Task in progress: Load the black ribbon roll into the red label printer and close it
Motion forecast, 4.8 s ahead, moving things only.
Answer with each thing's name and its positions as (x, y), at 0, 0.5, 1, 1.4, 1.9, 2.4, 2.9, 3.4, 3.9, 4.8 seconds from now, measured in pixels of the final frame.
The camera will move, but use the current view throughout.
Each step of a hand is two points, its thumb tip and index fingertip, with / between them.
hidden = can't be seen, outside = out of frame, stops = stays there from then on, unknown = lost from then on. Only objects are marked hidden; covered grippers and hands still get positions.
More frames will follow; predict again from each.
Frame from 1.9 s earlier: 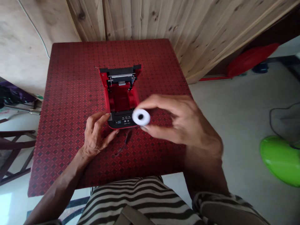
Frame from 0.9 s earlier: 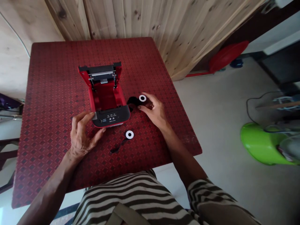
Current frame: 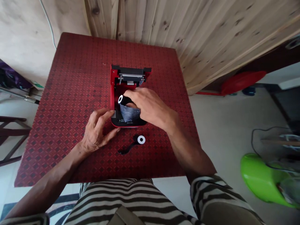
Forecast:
left hand: (118, 128)/(114, 111) (118, 129)/(114, 111) (118, 129)/(114, 111) (112, 109)/(102, 83) (123, 107)/(128, 93) (126, 137)/(128, 105) (123, 130)/(118, 108) (119, 128)/(116, 113) (116, 127)/(114, 113) (118, 128)/(115, 111)
right hand: (128, 103)/(124, 103) (130, 101)/(126, 107) (128, 101)/(123, 106) (134, 114)/(122, 105) (138, 120)/(131, 121) (136, 123)/(132, 121) (158, 107)/(148, 103) (148, 109)/(138, 113) (147, 111)/(138, 116) (126, 103)/(120, 102)

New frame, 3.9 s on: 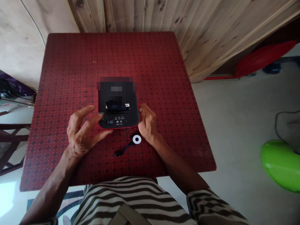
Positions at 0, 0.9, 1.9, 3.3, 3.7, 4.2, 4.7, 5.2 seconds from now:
red label printer with black lid: (118, 105) (117, 101) (116, 100) (117, 99) (119, 99) (119, 99) (119, 99) (116, 99)
black ribbon roll with white core: (136, 140) (136, 140) (136, 140) (122, 109) (117, 102) (115, 102) (115, 104) (114, 105)
black ribbon roll with white core: hidden (115, 101) (159, 96) hidden hidden hidden hidden hidden
left hand: (108, 129)/(102, 115) (111, 130)/(102, 114) (113, 129)/(105, 110) (112, 132)/(104, 111) (114, 130)/(104, 111) (113, 130)/(102, 109) (114, 130)/(102, 109) (106, 131)/(95, 104)
right hand: (140, 109)/(133, 115) (118, 103)/(112, 101) (155, 103)/(158, 94) (123, 117)/(122, 108) (120, 105)/(116, 103) (119, 103)/(117, 105) (118, 98)/(116, 102) (115, 116)/(112, 115)

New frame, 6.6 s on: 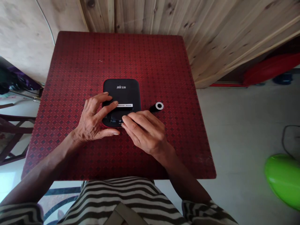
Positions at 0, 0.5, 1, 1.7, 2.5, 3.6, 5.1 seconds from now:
black ribbon roll with white core: (120, 106) (120, 106) (120, 106) (120, 106) (119, 99) (134, 144) (134, 144)
black ribbon roll with white core: (158, 107) (158, 107) (158, 107) (158, 107) (158, 107) (158, 107) (120, 102)
left hand: (119, 134)/(119, 103) (111, 130)/(106, 115) (112, 129)/(106, 113) (113, 127)/(106, 113) (113, 129)/(107, 113) stops
right hand: (126, 123)/(123, 120) (144, 122)/(140, 118) (142, 125)/(138, 117) (148, 109)/(140, 104) (120, 101)/(117, 98) (169, 120)/(169, 110) (126, 100)/(119, 101)

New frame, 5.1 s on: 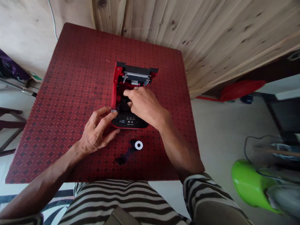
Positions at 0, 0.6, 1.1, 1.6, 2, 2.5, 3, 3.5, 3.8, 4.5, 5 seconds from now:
red label printer with black lid: (132, 99) (133, 99) (135, 103) (131, 104) (131, 104) (128, 105) (128, 105) (130, 101) stops
black ribbon roll with white core: (125, 103) (128, 104) (128, 104) (128, 104) (128, 104) (128, 104) (128, 104) (128, 104) (125, 100) (165, 104) (165, 116)
left hand: (118, 129)/(117, 112) (114, 118)/(109, 89) (125, 101)/(131, 88) (125, 133)/(130, 105) (124, 133)/(122, 107) (119, 128)/(118, 111) (118, 128)/(117, 113) (118, 127)/(117, 112) (119, 129)/(118, 109) stops
right hand: (132, 101)/(125, 102) (139, 116)/(127, 107) (139, 118)/(132, 119) (139, 119)/(132, 120) (150, 119)/(149, 114) (144, 117)/(139, 116) (143, 120)/(138, 114) (154, 107)/(148, 103) (127, 98)/(123, 100) (157, 110)/(160, 101) (160, 122)/(165, 113)

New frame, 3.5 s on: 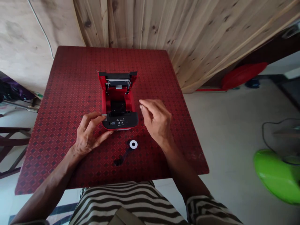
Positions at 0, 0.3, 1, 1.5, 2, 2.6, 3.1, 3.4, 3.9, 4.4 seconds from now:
black ribbon roll with white core: (133, 144) (133, 144) (133, 144) (133, 144) (131, 145) (118, 107) (117, 107) (115, 109) (118, 108) hidden
black ribbon roll with white core: (118, 106) (116, 105) (146, 102) (155, 114) stops
left hand: (112, 130)/(107, 116) (113, 132)/(107, 113) (113, 131)/(108, 113) (113, 131)/(108, 112) (114, 132)/(108, 113) (114, 132)/(108, 113) (113, 132)/(108, 113) (110, 134)/(102, 108) (108, 93)/(111, 77) (117, 135)/(117, 108)
right hand: (141, 107)/(135, 104) (118, 102)/(115, 105) (143, 109)/(143, 100) (153, 121)/(157, 111) (131, 147)/(128, 140) (124, 105)/(117, 107) (122, 103)/(118, 106) (118, 113)/(114, 111) (122, 117)/(118, 118) (122, 121)/(115, 122)

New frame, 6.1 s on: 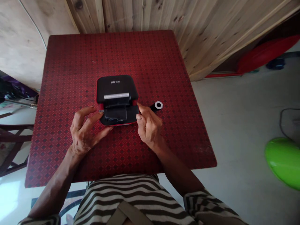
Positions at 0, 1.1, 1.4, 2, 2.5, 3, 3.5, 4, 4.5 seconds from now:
red label printer with black lid: (117, 101) (119, 98) (117, 97) (116, 97) (116, 97) (115, 97) (117, 95) stops
black ribbon roll with white core: hidden (112, 99) (110, 96) (150, 86) stops
black ribbon roll with white core: (157, 106) (157, 106) (157, 106) (157, 106) (157, 106) (190, 133) (114, 99) stops
right hand: (139, 115)/(132, 104) (118, 98)/(113, 97) (118, 98)/(112, 95) (148, 90)/(150, 85) (160, 113)/(160, 98) (170, 143)/(167, 121) (120, 97)/(115, 99) stops

